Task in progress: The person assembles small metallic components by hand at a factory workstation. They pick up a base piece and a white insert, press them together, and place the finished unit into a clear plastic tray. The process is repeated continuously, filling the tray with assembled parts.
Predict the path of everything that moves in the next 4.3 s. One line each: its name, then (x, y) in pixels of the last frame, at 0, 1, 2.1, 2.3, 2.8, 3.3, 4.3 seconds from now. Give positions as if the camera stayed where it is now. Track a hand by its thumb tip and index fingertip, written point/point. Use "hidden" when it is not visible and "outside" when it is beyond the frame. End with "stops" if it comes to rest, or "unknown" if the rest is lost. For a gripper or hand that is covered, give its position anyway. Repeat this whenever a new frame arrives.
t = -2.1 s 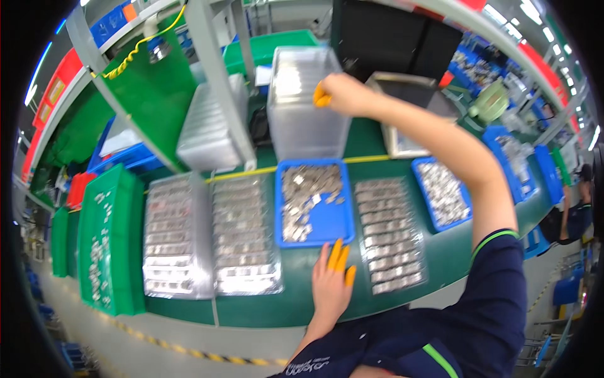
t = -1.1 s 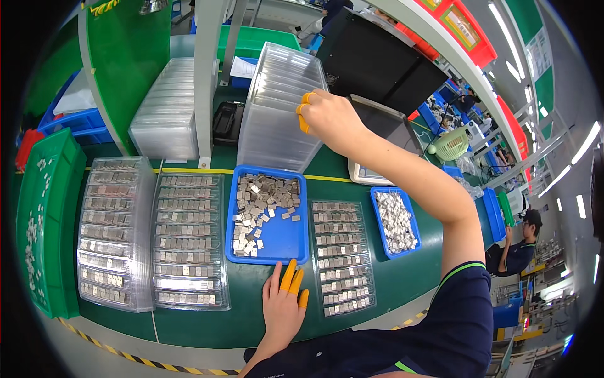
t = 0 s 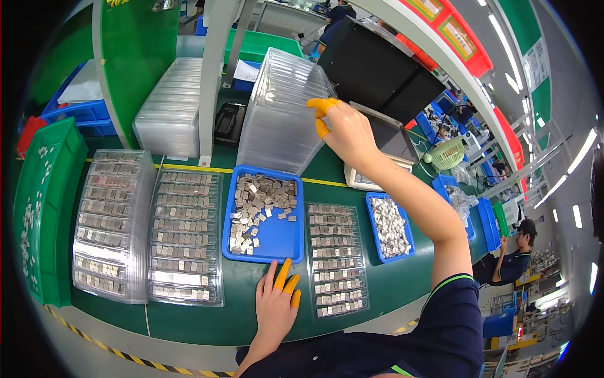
clear plastic tray lid: (296, 81) (415, 176) (334, 261) (335, 262) (335, 263) (333, 278) (311, 314)
clear tray filled with assembled parts: (337, 260) (337, 260) (337, 260) (337, 260) (335, 264) (333, 279) (310, 315)
left hand: (296, 293)/(294, 280) (293, 289)/(285, 267) (311, 319)/(299, 298) (310, 321)/(300, 301) (309, 320)/(297, 308) (306, 334)/(302, 340) (253, 342)/(255, 344)
right hand: (323, 124)/(317, 112) (500, 127)/(489, 123) (332, 202)/(334, 197) (327, 204)/(332, 196) (309, 212)/(314, 196) (326, 214)/(333, 205) (355, 294)/(365, 284)

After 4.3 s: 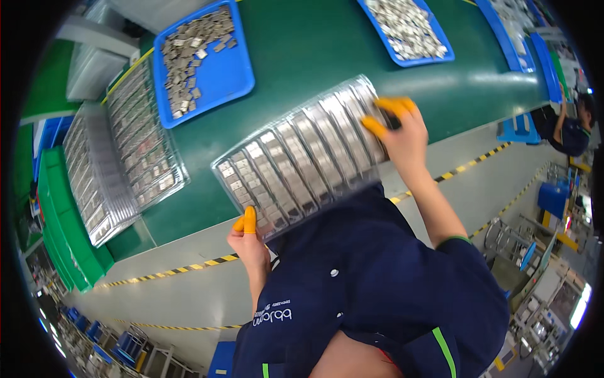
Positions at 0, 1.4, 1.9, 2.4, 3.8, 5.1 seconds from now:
clear plastic tray lid: (302, 159) (166, 137) (158, 130) (156, 130) (147, 134) (147, 134)
clear tray filled with assembled parts: (302, 161) (163, 140) (155, 133) (154, 133) (146, 137) (146, 137)
left hand: (249, 212)/(254, 212) (193, 219)/(195, 205) (189, 202)/(193, 187) (189, 197)/(196, 188) (172, 211)/(172, 210) (168, 210)/(171, 209)
right hand: (368, 120)/(380, 104) (163, 73)/(165, 57) (149, 74)/(154, 59) (145, 78)/(145, 64) (90, 61)/(90, 56) (85, 61)/(80, 61)

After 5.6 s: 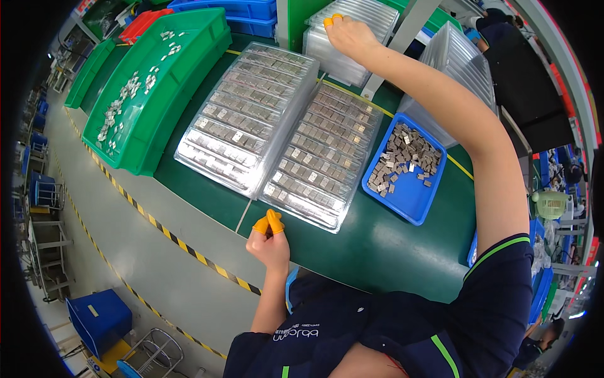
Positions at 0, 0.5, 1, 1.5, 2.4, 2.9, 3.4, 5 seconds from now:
empty clear ribbed tray: (353, 25) (355, 25) (353, 25) (353, 24) (377, 167) (450, 230) (453, 241) (453, 241)
clear plastic bag of metal parts: (538, 256) (538, 256) (538, 256) (538, 256) (538, 256) (538, 256) (538, 256) (552, 246)
left hand: (272, 215)/(272, 216) (272, 214)/(272, 215) (273, 214)/(275, 216) (273, 214)/(275, 217) (264, 213)/(270, 215) (382, 256)/(389, 250) (395, 278)/(411, 263) (394, 278)/(407, 248)
right hand: (336, 31)/(336, 26) (325, 38)/(324, 33) (342, 40)/(341, 37) (338, 31)/(333, 25) (397, 245)/(399, 240) (429, 283)/(434, 276) unknown

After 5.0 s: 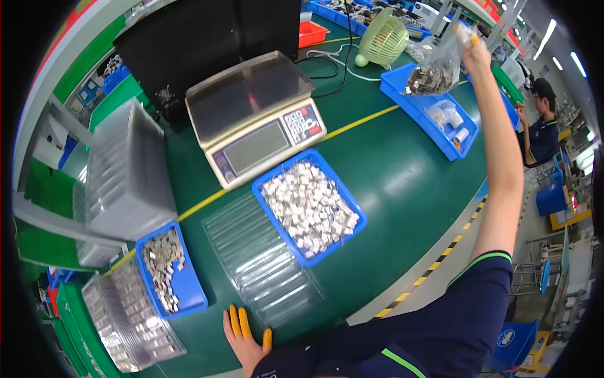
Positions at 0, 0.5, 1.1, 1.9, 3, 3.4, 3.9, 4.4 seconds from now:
clear plastic bag of metal parts: (438, 68) (258, 220) (172, 333) (175, 319) (187, 316) (191, 319) (193, 323) (172, 304)
left hand: (267, 332)/(241, 311) (242, 339)/(230, 306) (205, 363)/(204, 317) (209, 342)/(197, 332) (201, 352)/(195, 341) (200, 357)/(191, 343) (196, 359)/(188, 344) (172, 337)/(170, 324)
right hand: (467, 36)/(464, 33) (295, 94)/(267, 81) (118, 336)/(96, 318) (129, 288)/(128, 265) (154, 249)/(155, 239) (161, 255)/(161, 245) (162, 258)/(162, 246) (137, 231)/(139, 220)

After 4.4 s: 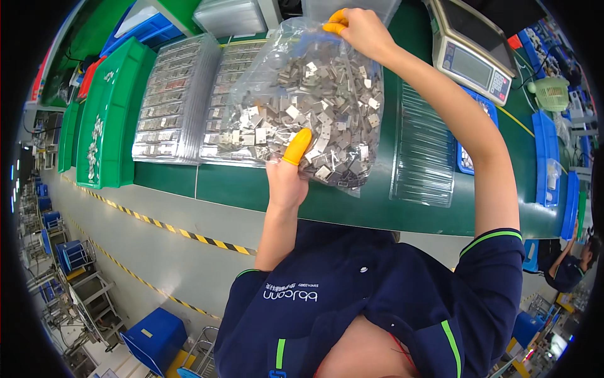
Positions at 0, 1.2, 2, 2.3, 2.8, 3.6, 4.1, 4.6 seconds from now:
clear plastic bag of metal parts: (307, 109) (332, 91) (312, 132) (303, 140) (297, 142) (334, 151) (328, 154) (326, 133)
left hand: (294, 138)/(300, 124) (322, 135)/(314, 113) (306, 189)/(295, 162) (292, 193)/(275, 160) (290, 201)/(274, 167) (343, 223)/(346, 208) (328, 234)/(340, 215) (331, 222)/(338, 205)
right hand: (330, 23)/(335, 19) (351, 30)/(357, 23) (325, 52)/(332, 41) (317, 52)/(324, 43) (309, 60)/(318, 49) (341, 72)/(347, 62) (328, 73)/(335, 61) (320, 40)/(327, 29)

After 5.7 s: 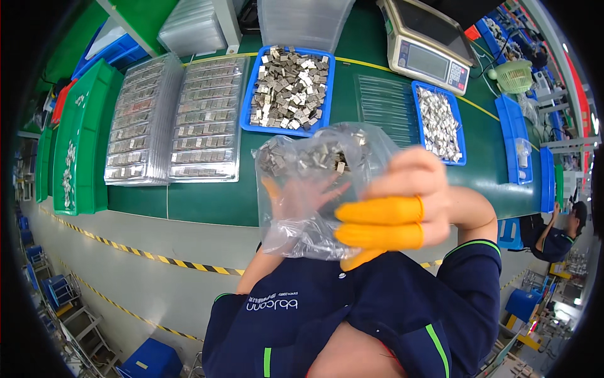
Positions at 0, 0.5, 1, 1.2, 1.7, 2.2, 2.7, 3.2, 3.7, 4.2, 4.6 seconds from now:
clear plastic bag of metal parts: (321, 189) (322, 185) (507, 158) (516, 157) (504, 128) (496, 128) stops
blue tray of metal shells: (288, 91) (288, 91) (288, 91) (288, 91) (288, 91) (288, 91) (291, 90) (290, 100) (297, 118) (295, 118) (294, 121)
left hand: (295, 175)/(318, 152) (306, 204)/(320, 174) (328, 178)/(327, 157) (317, 174)/(320, 161) (312, 172)/(315, 163) (297, 161)/(303, 146) (291, 113)/(267, 84) (297, 130)/(274, 101) (304, 155)/(283, 125) (303, 154)/(278, 124) (302, 155)/(275, 127)
right hand: (359, 231)/(353, 215) (335, 204)/(329, 178) (557, 160)/(559, 151) (543, 143)/(544, 138) (515, 110)/(519, 113) (490, 115)/(501, 107) (371, 85)/(369, 69) (323, 73)/(319, 65) (286, 62)/(280, 61) (289, 65)/(282, 59) (288, 72)/(281, 68)

